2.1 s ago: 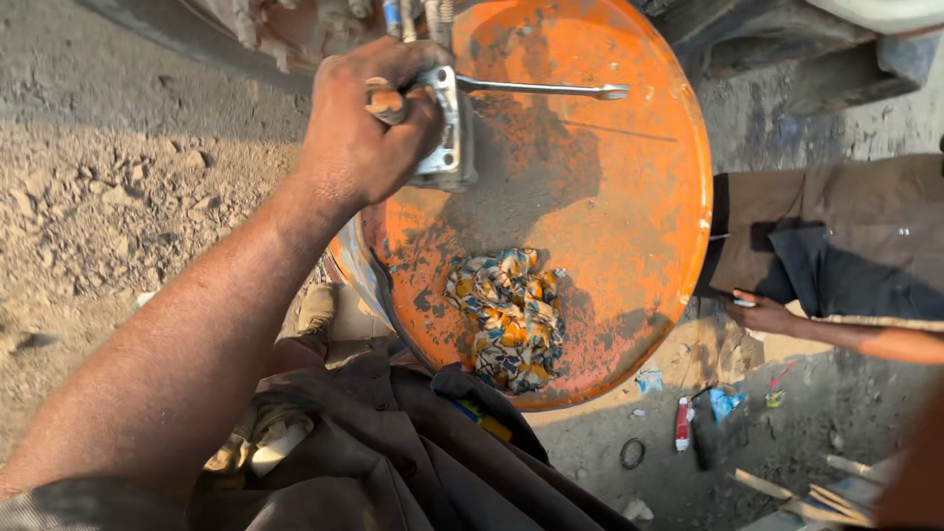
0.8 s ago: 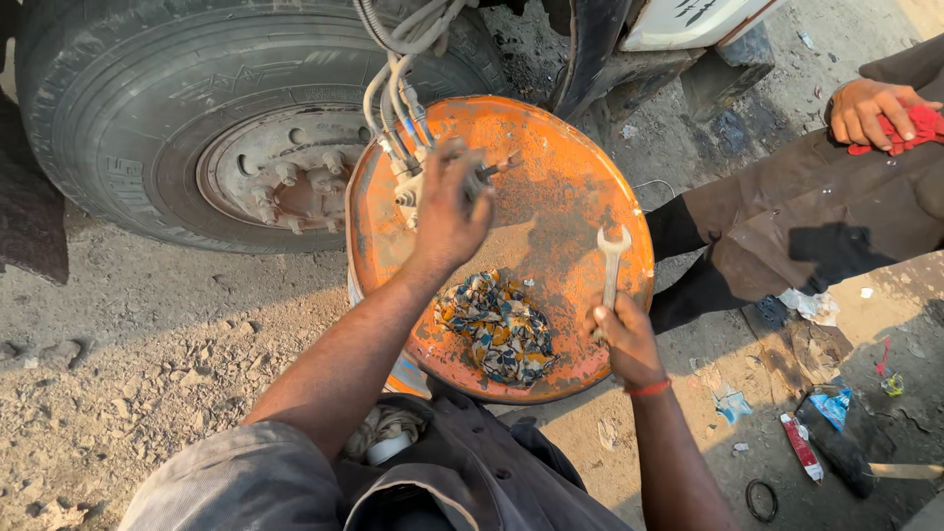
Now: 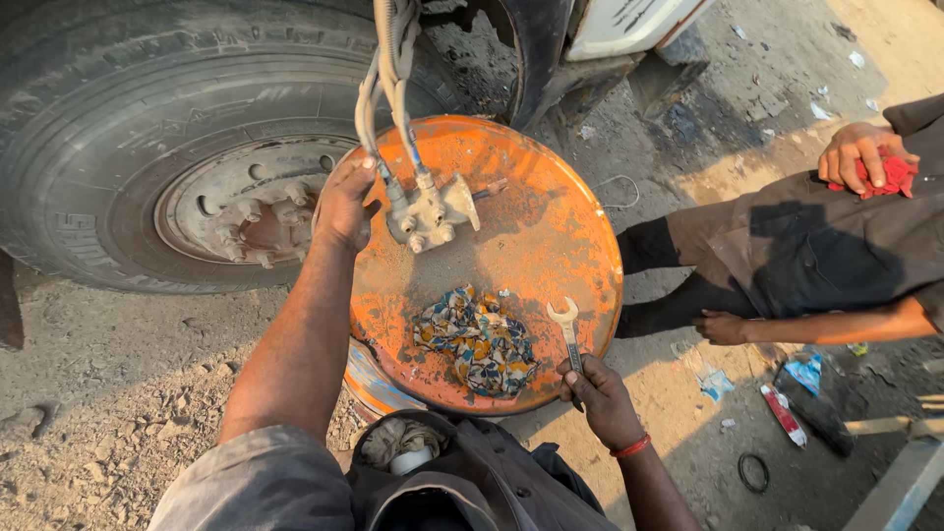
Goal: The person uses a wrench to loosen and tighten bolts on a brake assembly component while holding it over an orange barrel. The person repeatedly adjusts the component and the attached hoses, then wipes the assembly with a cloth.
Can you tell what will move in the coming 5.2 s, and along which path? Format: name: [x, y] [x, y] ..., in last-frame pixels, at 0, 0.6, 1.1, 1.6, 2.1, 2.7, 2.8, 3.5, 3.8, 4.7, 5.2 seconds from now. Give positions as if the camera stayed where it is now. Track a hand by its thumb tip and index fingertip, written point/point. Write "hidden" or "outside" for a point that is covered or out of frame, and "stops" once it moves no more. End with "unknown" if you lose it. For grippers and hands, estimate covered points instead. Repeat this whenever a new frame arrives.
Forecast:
metal brake valve with attached hoses: [432, 215] [440, 231] [419, 228] [421, 226] [424, 227] [422, 225] [425, 224] [427, 221] [426, 219] [445, 208] [457, 201]
silver open-ended wrench: [572, 351] [580, 358] [521, 305] [469, 239] [482, 211] [438, 197] [437, 195] [432, 185] [435, 173] [483, 152] [494, 148]
left hand: [378, 158]/[381, 158] [417, 175]/[409, 171] [397, 184]/[389, 186] [432, 240]/[381, 178] [424, 246]/[374, 174] [428, 238]/[376, 190] [429, 240]/[377, 188] [431, 240]/[381, 192] [429, 231]/[374, 184] [456, 160]/[427, 171] [468, 156]/[428, 163]
right hand: [571, 375]/[560, 376] [575, 371]/[564, 368] [519, 326]/[517, 303] [488, 262]/[475, 234] [503, 229]/[499, 210] [454, 206]/[439, 194] [451, 200]/[439, 190] [444, 189]/[443, 179] [446, 185]/[463, 171] [465, 84]/[474, 57] [490, 95]/[507, 112]

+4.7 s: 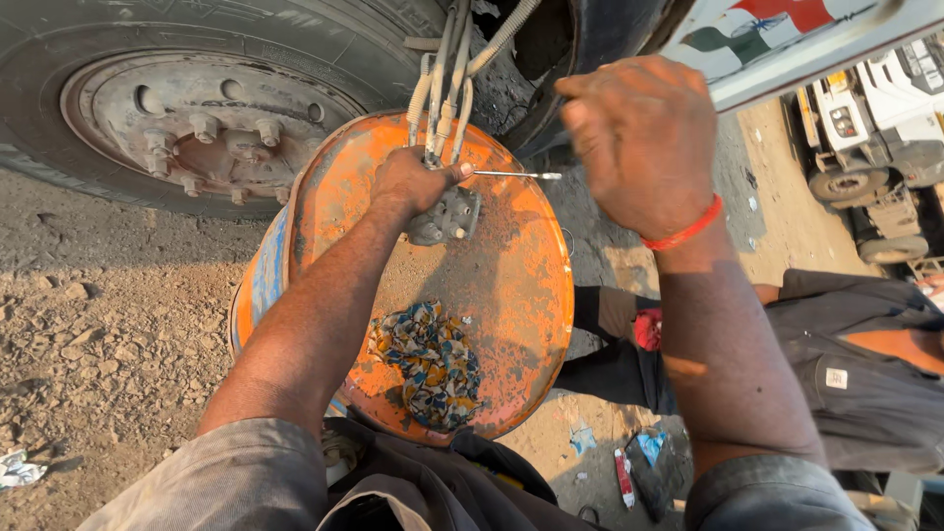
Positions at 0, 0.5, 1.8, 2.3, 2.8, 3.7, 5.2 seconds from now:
metal brake valve with attached hoses: [443, 212] [457, 210] [447, 197] [451, 202] [458, 196] [479, 202] [397, 229]
silver open-ended wrench: [501, 174] [509, 172] [483, 145] [506, 156] [514, 142] [500, 162] [445, 227]
left hand: [476, 172]/[435, 167] [488, 172]/[440, 160] [480, 147]/[429, 151] [479, 154]/[413, 150] [480, 147]/[429, 131] [496, 192]/[449, 146] [422, 227]/[386, 172]
right hand: [567, 124]/[578, 99] [528, 123]/[532, 144] [497, 100]/[503, 121] [535, 83]/[534, 103] [592, 30]/[584, 47] [506, 166]/[510, 161] [452, 250]/[458, 251]

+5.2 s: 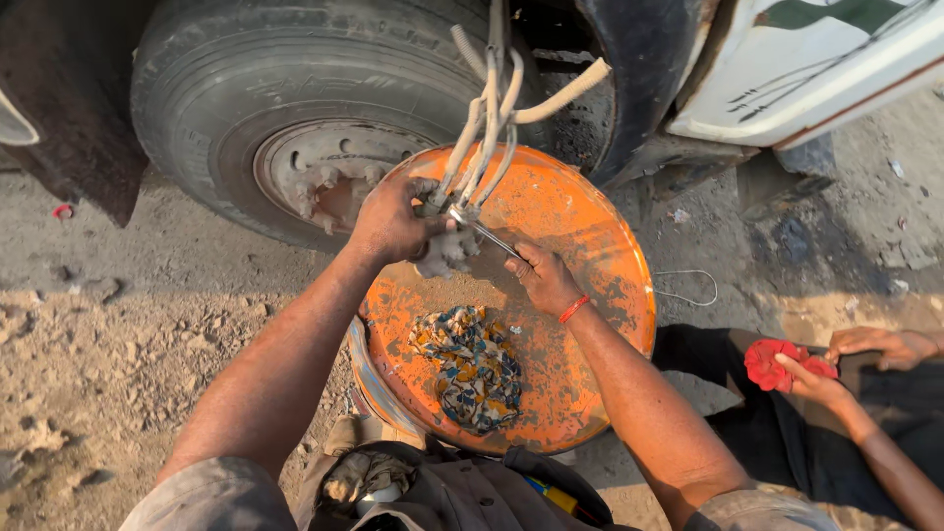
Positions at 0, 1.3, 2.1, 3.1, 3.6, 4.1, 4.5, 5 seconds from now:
metal brake valve with attached hoses: [440, 236] [523, 222] [455, 232] [464, 272] [523, 284] [471, 253] [459, 234] [467, 233]
silver open-ended wrench: [499, 242] [621, 232] [486, 191] [560, 275] [621, 280] [496, 235] [467, 219] [461, 224]
left hand: [457, 233]/[433, 189] [476, 158]/[520, 188] [432, 168]/[482, 215] [460, 207]/[503, 259] [468, 199]/[475, 208] [460, 316]/[484, 221] [454, 241]/[486, 213] [454, 274]/[504, 209]
right hand: [504, 262]/[514, 265] [577, 248]/[568, 212] [477, 235]/[476, 211] [545, 274]/[529, 259] [587, 272]/[567, 264] [487, 241]/[502, 226] [462, 235]/[484, 206] [454, 256]/[488, 214]

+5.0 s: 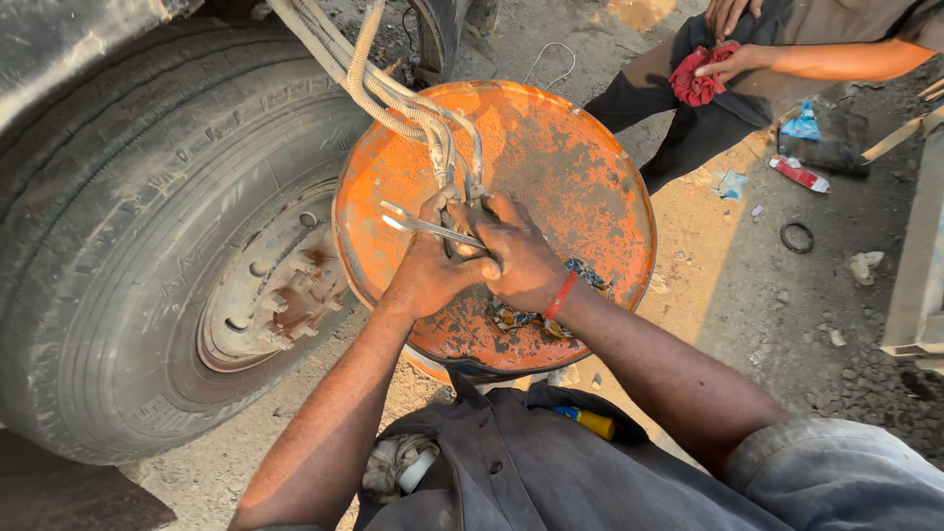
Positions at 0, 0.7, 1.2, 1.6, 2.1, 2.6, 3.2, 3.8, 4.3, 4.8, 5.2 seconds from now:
metal brake valve with attached hoses: [463, 236] [449, 264] [454, 250] [449, 252] [446, 254] [451, 261] [449, 260] [461, 255] stops
silver open-ended wrench: [450, 235] [481, 231] [527, 202] [520, 206] [501, 200] [489, 199] [487, 201] [491, 189] [494, 180] [473, 201] [489, 191]
left hand: [501, 273]/[460, 189] [492, 262]/[439, 228] [490, 263]/[430, 229] [476, 272]/[431, 237] [479, 268]/[425, 241] [482, 273]/[432, 241] [482, 268]/[430, 240] [492, 256]/[444, 225] [496, 251]/[441, 219] [493, 255]/[448, 221] [495, 259]/[444, 229]
right hand: [473, 260]/[459, 206] [500, 252]/[482, 232] [547, 210]/[546, 209] [535, 216]/[535, 206] [529, 192]/[521, 193] [510, 192]/[500, 187] [508, 193]/[494, 189] [503, 194]/[503, 183] [451, 108]/[465, 104] [462, 188]/[485, 180] [462, 155]/[480, 149]

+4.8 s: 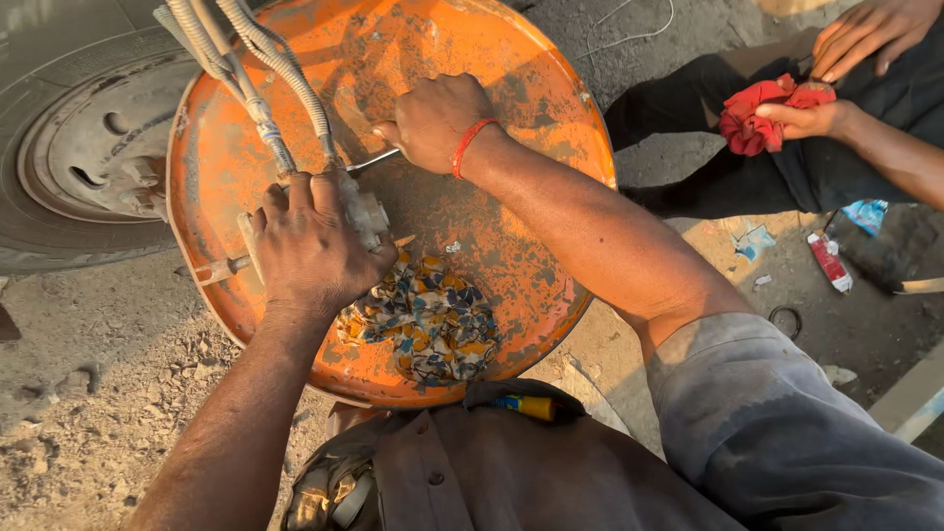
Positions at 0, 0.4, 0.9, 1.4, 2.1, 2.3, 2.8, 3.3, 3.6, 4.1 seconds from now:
metal brake valve with attached hoses: [336, 221] [331, 223] [328, 217] [335, 213] [289, 206] [294, 209] [297, 211] [290, 209] [293, 208] [273, 214]
silver open-ended wrench: [398, 150] [413, 149] [430, 140] [416, 145] [396, 137] [383, 145] [386, 146] [385, 146] [418, 139] [358, 155]
left hand: [375, 237]/[329, 170] [378, 242]/[323, 177] [394, 240]/[326, 162] [397, 234]/[335, 172] [353, 220]/[280, 147] [345, 232]/[290, 164] [342, 231]/[290, 170] [346, 231]/[288, 173] [328, 235]/[277, 181] [323, 239]/[244, 189]
right hand: [386, 129]/[428, 129] [387, 84]/[424, 85] [419, 86]/[441, 93] [414, 44]/outside [387, 50]/[371, 5] [367, 112]/[377, 104] unknown

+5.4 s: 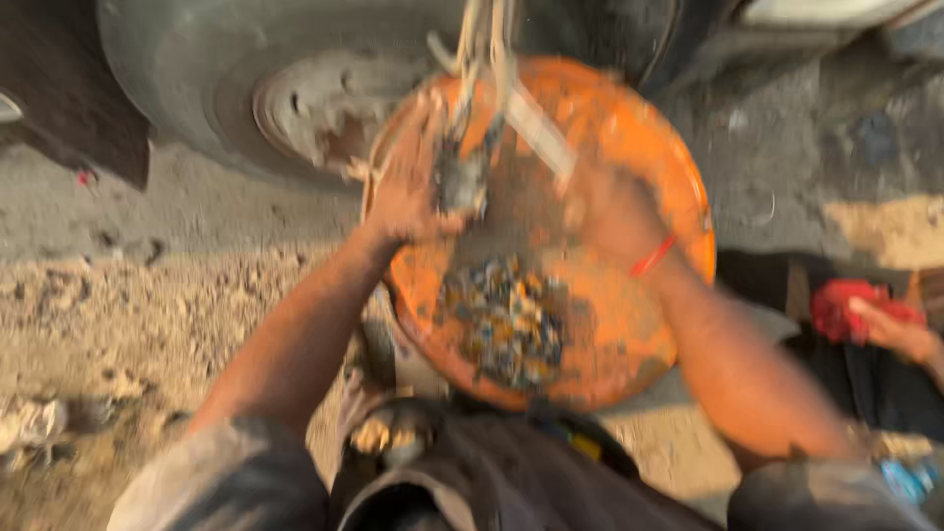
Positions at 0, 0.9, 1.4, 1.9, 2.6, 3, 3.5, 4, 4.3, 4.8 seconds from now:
silver open-ended wrench: [541, 136] [552, 147] [546, 169] [536, 204] [861, 182] [683, 129] [709, 144] [799, 184] [540, 190] [595, 178]
right hand: [576, 186]/[572, 171] [571, 194]/[571, 181] [547, 219]/[552, 207] [532, 248]/[530, 238] [758, 206]/[758, 196] [652, 216]/[654, 207] [666, 215]/[656, 205] [696, 233]/[703, 220] [542, 234]/[542, 226] [573, 234]/[572, 220]

